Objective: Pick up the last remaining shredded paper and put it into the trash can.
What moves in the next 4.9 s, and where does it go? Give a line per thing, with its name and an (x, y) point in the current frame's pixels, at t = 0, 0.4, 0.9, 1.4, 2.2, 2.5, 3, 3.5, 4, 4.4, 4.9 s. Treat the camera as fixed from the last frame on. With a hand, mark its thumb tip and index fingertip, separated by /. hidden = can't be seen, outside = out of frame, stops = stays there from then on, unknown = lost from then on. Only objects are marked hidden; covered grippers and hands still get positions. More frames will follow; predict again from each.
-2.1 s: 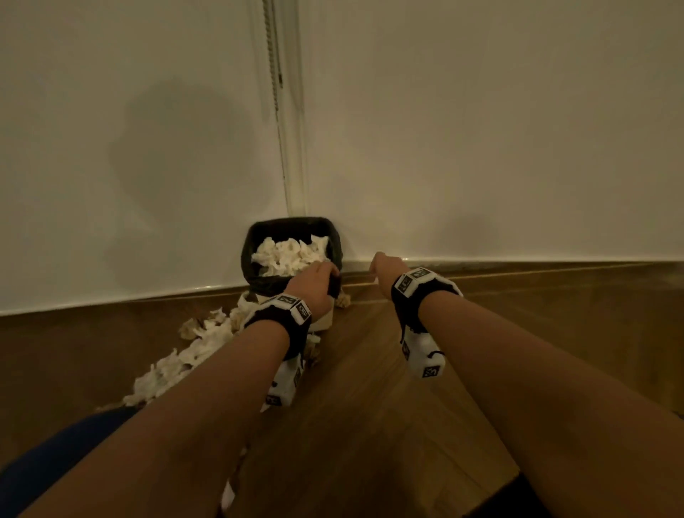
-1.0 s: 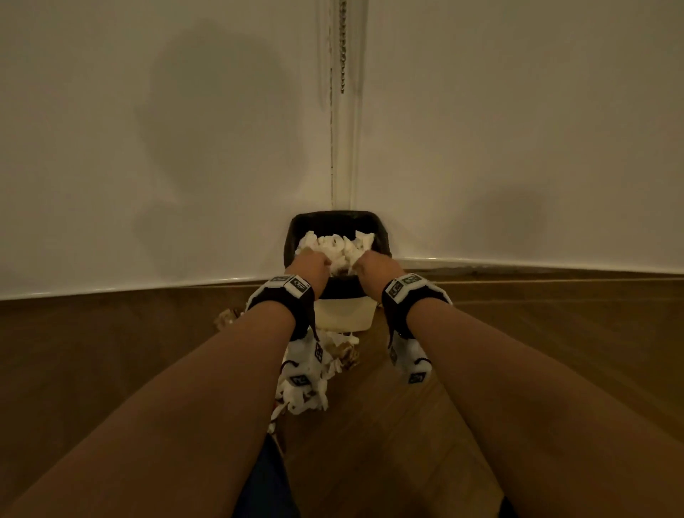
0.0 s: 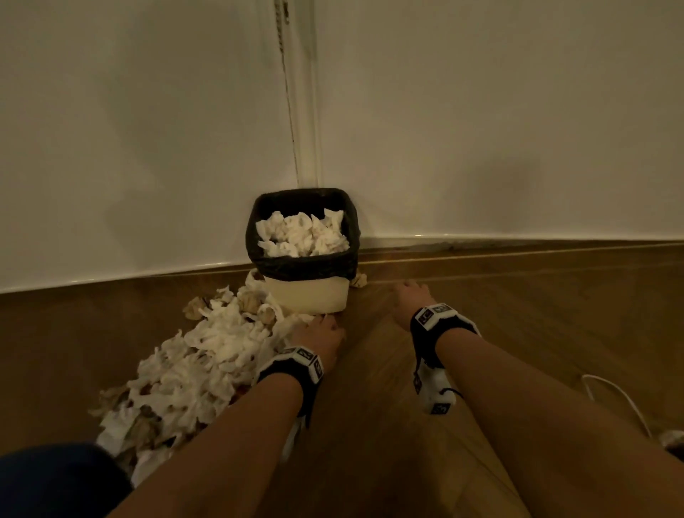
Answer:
small brown paper ball: (359, 281) (359, 281) hidden hidden (368, 308) (363, 292) (362, 206) (327, 224) (315, 249) (319, 247) (324, 245)
bunch of brown and white paper scraps: (319, 332) (319, 332) (319, 332) (314, 338) (312, 309) (305, 289) (286, 197) (292, 226) (303, 249) (302, 250) (297, 249)
left hand: (332, 345)/(340, 337) (334, 335)/(339, 317) (305, 333)/(304, 320) (306, 336)/(305, 329) (306, 307)/(314, 296) (297, 282)/(303, 273) (279, 189)/(276, 176) (278, 217)/(282, 224) (288, 247)/(284, 227) (292, 233)/(294, 228) (315, 280)/(320, 284)
right hand: (394, 302)/(392, 286) (377, 311)/(371, 295) (357, 299)/(350, 276) (354, 298)/(353, 290) (365, 319)/(365, 301) (358, 308)/(356, 286) (352, 204)/(360, 199) (319, 218)/(325, 214) (316, 243)/(315, 245) (310, 237)/(319, 254) (370, 290)/(367, 274)

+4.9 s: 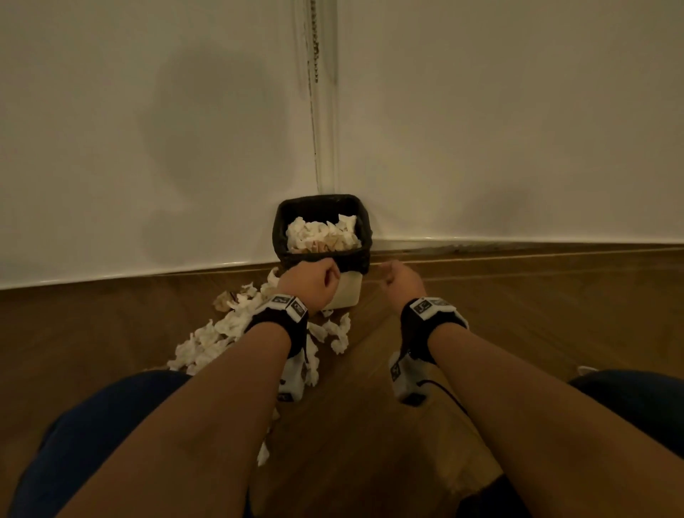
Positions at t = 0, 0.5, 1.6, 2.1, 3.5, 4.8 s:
white shredded paper wad: (312, 358) (312, 358) (316, 337) (315, 336) hidden (309, 200)
curled white paper scrap: (339, 333) (339, 333) (329, 332) (337, 335) (379, 269) (337, 227)
left hand: (335, 270)/(339, 274) (311, 335)/(317, 316) (321, 343)/(328, 335) (314, 350)/(322, 342) (330, 258)/(336, 231) (320, 212)/(308, 204)
right hand: (382, 281)/(380, 268) (350, 338)/(350, 304) (330, 331)/(325, 320) (343, 339)/(335, 320) (377, 240)/(377, 248) (340, 226)/(342, 213)

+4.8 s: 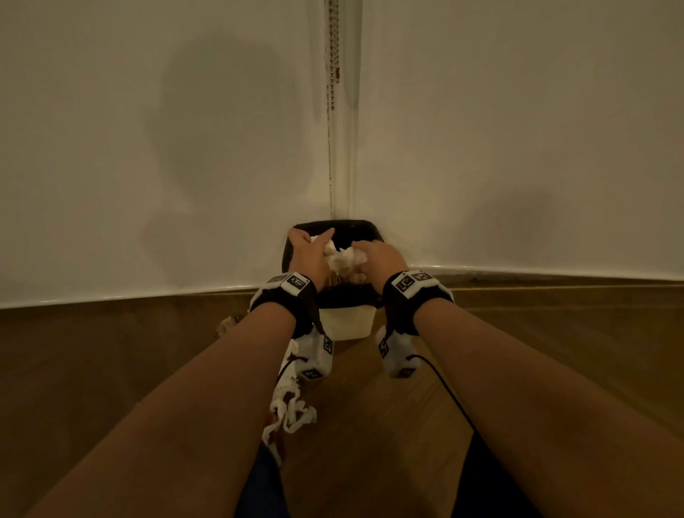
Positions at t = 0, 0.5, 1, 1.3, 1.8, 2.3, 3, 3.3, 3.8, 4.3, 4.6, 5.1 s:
white shredded paper wad: (325, 246) (329, 270) hidden hidden hidden hidden hidden hidden hidden hidden hidden hidden
left hand: (334, 244)/(321, 235) (323, 284)/(327, 273) (333, 288)/(329, 287) (336, 287)/(333, 287) (305, 266)/(302, 251) (187, 283)/(187, 251) (62, 461)/(77, 422) (135, 489)/(143, 465) outside/(129, 499) outside outside outside
right hand: (354, 258)/(356, 243) (349, 276)/(348, 276) (344, 312)/(349, 303) (345, 304)/(350, 297) (339, 293)/(346, 251) (247, 307)/(261, 273) (134, 426)/(157, 389) (185, 452)/(203, 425) (250, 465)/(257, 446) (257, 481)/(260, 462) (263, 481)/(267, 484) (275, 472)/(269, 488)

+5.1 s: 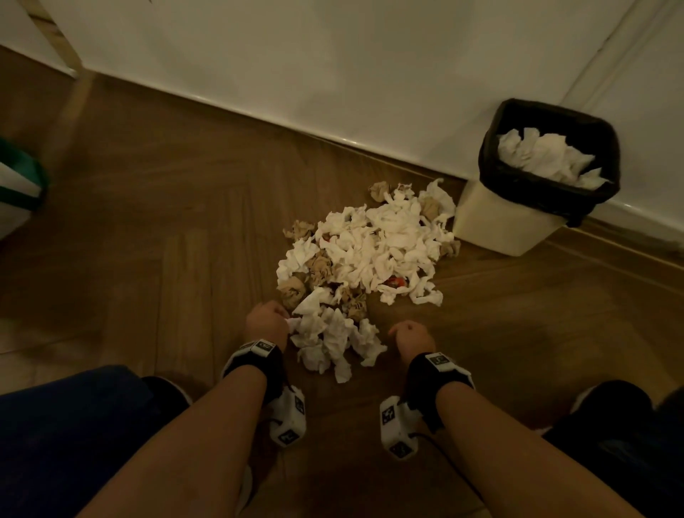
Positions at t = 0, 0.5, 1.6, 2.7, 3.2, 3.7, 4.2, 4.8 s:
crumpled white paper piece: (293, 323) (264, 316) (438, 200) (637, 91) hidden hidden hidden hidden
torn white paper piece: (368, 342) (381, 336) (536, 236) (613, 151) hidden hidden hidden hidden
handful of white tissue shreds: (325, 341) (325, 341) (325, 341) (325, 341) (325, 341) (325, 341) (331, 340) (313, 321)
left hand: (277, 312)/(283, 317) (264, 306)/(275, 309) (378, 194)/(379, 186) (568, 109)/(560, 97) (473, 167)/(491, 168) (347, 273)/(354, 269) (325, 348)/(322, 331) (298, 311)/(306, 323)
right hand: (396, 325)/(386, 334) (388, 338)/(390, 334) (531, 229)/(516, 212) (635, 119)/(622, 125) (530, 149)/(506, 159) (388, 272)/(386, 283) (367, 325)/(355, 297) (371, 322)/(367, 297)

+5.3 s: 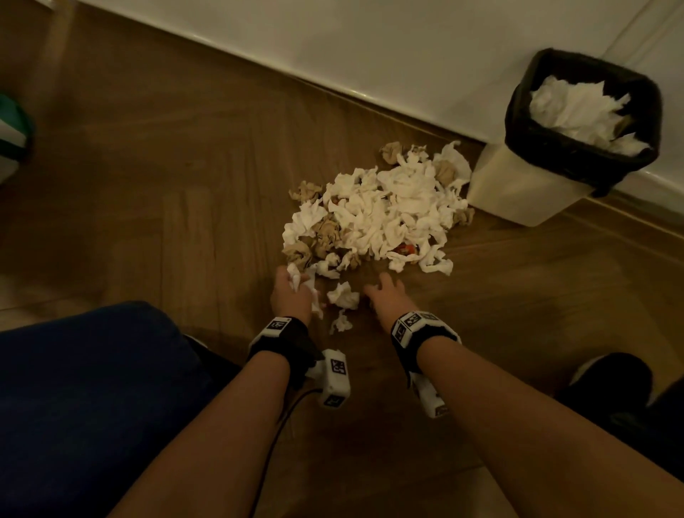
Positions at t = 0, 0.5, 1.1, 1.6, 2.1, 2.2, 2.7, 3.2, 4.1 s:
handful of white tissue shreds: (302, 284) (308, 278) (343, 265) (413, 194) (581, 37) (594, 32) (589, 83) (586, 99) (558, 104)
brown paper wad with white tissue: (374, 296) (426, 296) (465, 314) (550, 255) outside outside (615, 102) (615, 100) (625, 126)
left hand: (300, 286)/(301, 267) (309, 270)/(311, 263) (343, 273)/(357, 273) (418, 210)/(418, 184) (569, 54)/(598, 38) (584, 49)/(593, 26) (581, 89)/(596, 53) (583, 98)/(597, 54) (373, 311)/(378, 279)
right hand: (379, 309)/(364, 291) (415, 302)/(422, 284) (470, 294)/(464, 298) (574, 218)/(560, 225) outside outside (601, 127)/(648, 70) (606, 116)/(637, 67) (439, 226)/(427, 216)

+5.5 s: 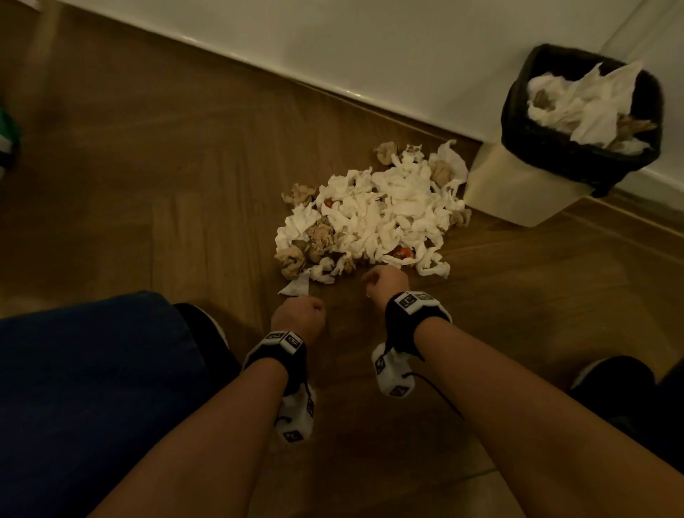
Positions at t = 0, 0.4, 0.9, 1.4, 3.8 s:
small white paper scraps: hidden hidden hidden (328, 277) (555, 111)
white and brown paper shred: (348, 263) (353, 266) (349, 275) (402, 269) (573, 118)
left hand: (315, 307)/(326, 313) (316, 305)/(324, 317) (317, 302)/(315, 319) (317, 294)/(331, 271) (545, 129)/(530, 122)
right hand: (372, 282)/(363, 281) (341, 250)/(362, 268) (345, 264)/(358, 266) (402, 281)/(405, 272) (573, 133)/(572, 137)

